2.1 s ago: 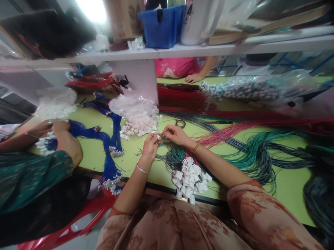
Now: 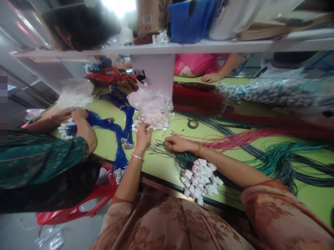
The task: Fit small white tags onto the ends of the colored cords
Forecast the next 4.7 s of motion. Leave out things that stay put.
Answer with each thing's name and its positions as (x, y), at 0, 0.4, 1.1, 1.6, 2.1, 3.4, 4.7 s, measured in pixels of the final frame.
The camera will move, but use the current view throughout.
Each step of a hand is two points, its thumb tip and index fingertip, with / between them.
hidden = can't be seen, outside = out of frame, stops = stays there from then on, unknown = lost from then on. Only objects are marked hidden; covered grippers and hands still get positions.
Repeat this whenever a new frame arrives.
small white tag: (148, 128) (157, 137) (157, 133) (159, 133) (158, 132) (155, 136) (165, 133)
left hand: (151, 129)/(151, 127) (159, 135)/(158, 134) (157, 131)/(157, 131) (160, 130)/(160, 129) (158, 130)/(159, 128) (155, 133)/(156, 132) (165, 131)/(165, 130)
right hand: (170, 147)/(169, 148) (165, 143)/(167, 144) (164, 135)/(166, 136) (165, 133)/(169, 136) (167, 135)/(168, 136) (169, 136)/(169, 138) (167, 134)/(170, 137)

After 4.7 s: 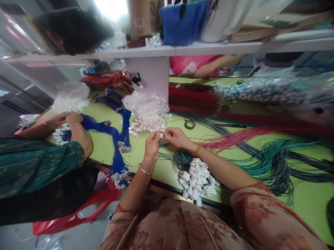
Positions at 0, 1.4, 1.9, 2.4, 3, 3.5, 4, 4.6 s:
small white tag: (161, 135) (167, 139) (169, 140) (171, 137) (173, 139) hidden hidden hidden
left hand: (161, 133)/(162, 132) (169, 136)/(169, 135) (170, 138)/(171, 138) (171, 134)/(170, 135) (173, 135)/(174, 136) (181, 143)/(184, 140) (167, 143)/(170, 138) (144, 138)/(145, 135)
right hand: (164, 136)/(167, 139) (175, 133)/(177, 134) (176, 135)/(177, 136) (177, 135)/(177, 137) (177, 140)/(179, 142) (179, 136)/(180, 139) unknown

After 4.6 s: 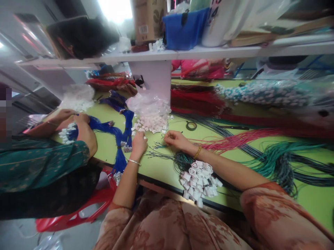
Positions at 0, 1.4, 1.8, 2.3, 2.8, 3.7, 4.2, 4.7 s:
small white tag: hidden (165, 136) (161, 136) (155, 141) (156, 139) (165, 137) (169, 137) (168, 140)
left hand: (146, 138)/(146, 136) (166, 135)/(163, 135) (162, 135)/(160, 135) (155, 138)/(154, 138) (156, 138)/(155, 137) (165, 134)/(165, 134) (170, 136)/(171, 135) (170, 138)/(170, 137)
right hand: (164, 140)/(166, 140) (168, 138)/(170, 140) (167, 136)/(168, 139) (168, 137)/(168, 138) (163, 134)/(164, 135) (167, 135)/(171, 139) (176, 132)/(176, 135) (181, 133)/(181, 133)

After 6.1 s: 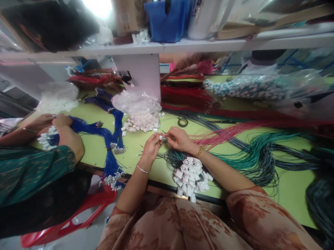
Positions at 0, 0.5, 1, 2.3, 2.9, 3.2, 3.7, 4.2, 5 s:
small white tag: hidden hidden hidden hidden (149, 136) (150, 136) (153, 136) (149, 143) (149, 138)
left hand: (161, 135)/(161, 135) (165, 136)/(165, 136) (188, 157)/(191, 152) unknown
right hand: (168, 139)/(168, 139) (169, 140)/(168, 140) (166, 137)/(168, 140) (155, 141)/(156, 141) (156, 139)/(158, 140) (157, 137)/(158, 139) (156, 138)/(158, 140) (159, 140)/(160, 141) (154, 134)/(155, 135)

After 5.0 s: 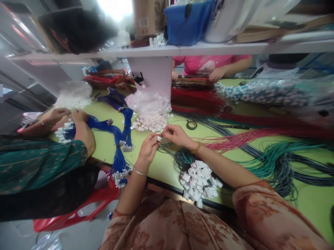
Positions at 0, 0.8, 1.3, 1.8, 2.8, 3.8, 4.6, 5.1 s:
small white tag: (159, 138) (164, 137) (169, 146) (171, 140) (177, 139) hidden hidden hidden
small white tag: hidden hidden hidden hidden hidden hidden (156, 130) (160, 136)
left hand: (159, 137)/(158, 135) (165, 135)/(164, 135) (170, 143)/(170, 143) (172, 138)/(172, 138) (178, 137)/(176, 137) (178, 141)/(182, 137) (156, 128)/(153, 127) (161, 134)/(160, 133)
right hand: (163, 134)/(164, 136) (167, 137)/(170, 141) (176, 138)/(177, 140) (179, 136)/(179, 137) (179, 140)/(180, 141) (167, 151)/(171, 152) (162, 144)/(164, 144) (168, 138)/(169, 141)

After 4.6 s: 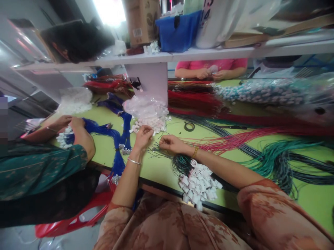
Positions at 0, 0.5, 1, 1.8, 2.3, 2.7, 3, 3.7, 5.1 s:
small white tag: (153, 133) (158, 138) (163, 141) (157, 145) (159, 141) (160, 141) (161, 140) (163, 141) (164, 142)
left hand: (154, 131)/(151, 130) (158, 137)/(158, 136) (163, 137)/(163, 141) (159, 141)/(157, 146) (159, 138)/(159, 140) (159, 138)/(160, 139) (160, 137)/(160, 138) (163, 138)/(163, 138) (164, 138)/(164, 139)
right hand: (160, 147)/(162, 147) (166, 141)/(167, 143) (166, 143)/(168, 145) (164, 144)/(166, 145) (164, 138)/(165, 139) (168, 142)/(168, 144) stops

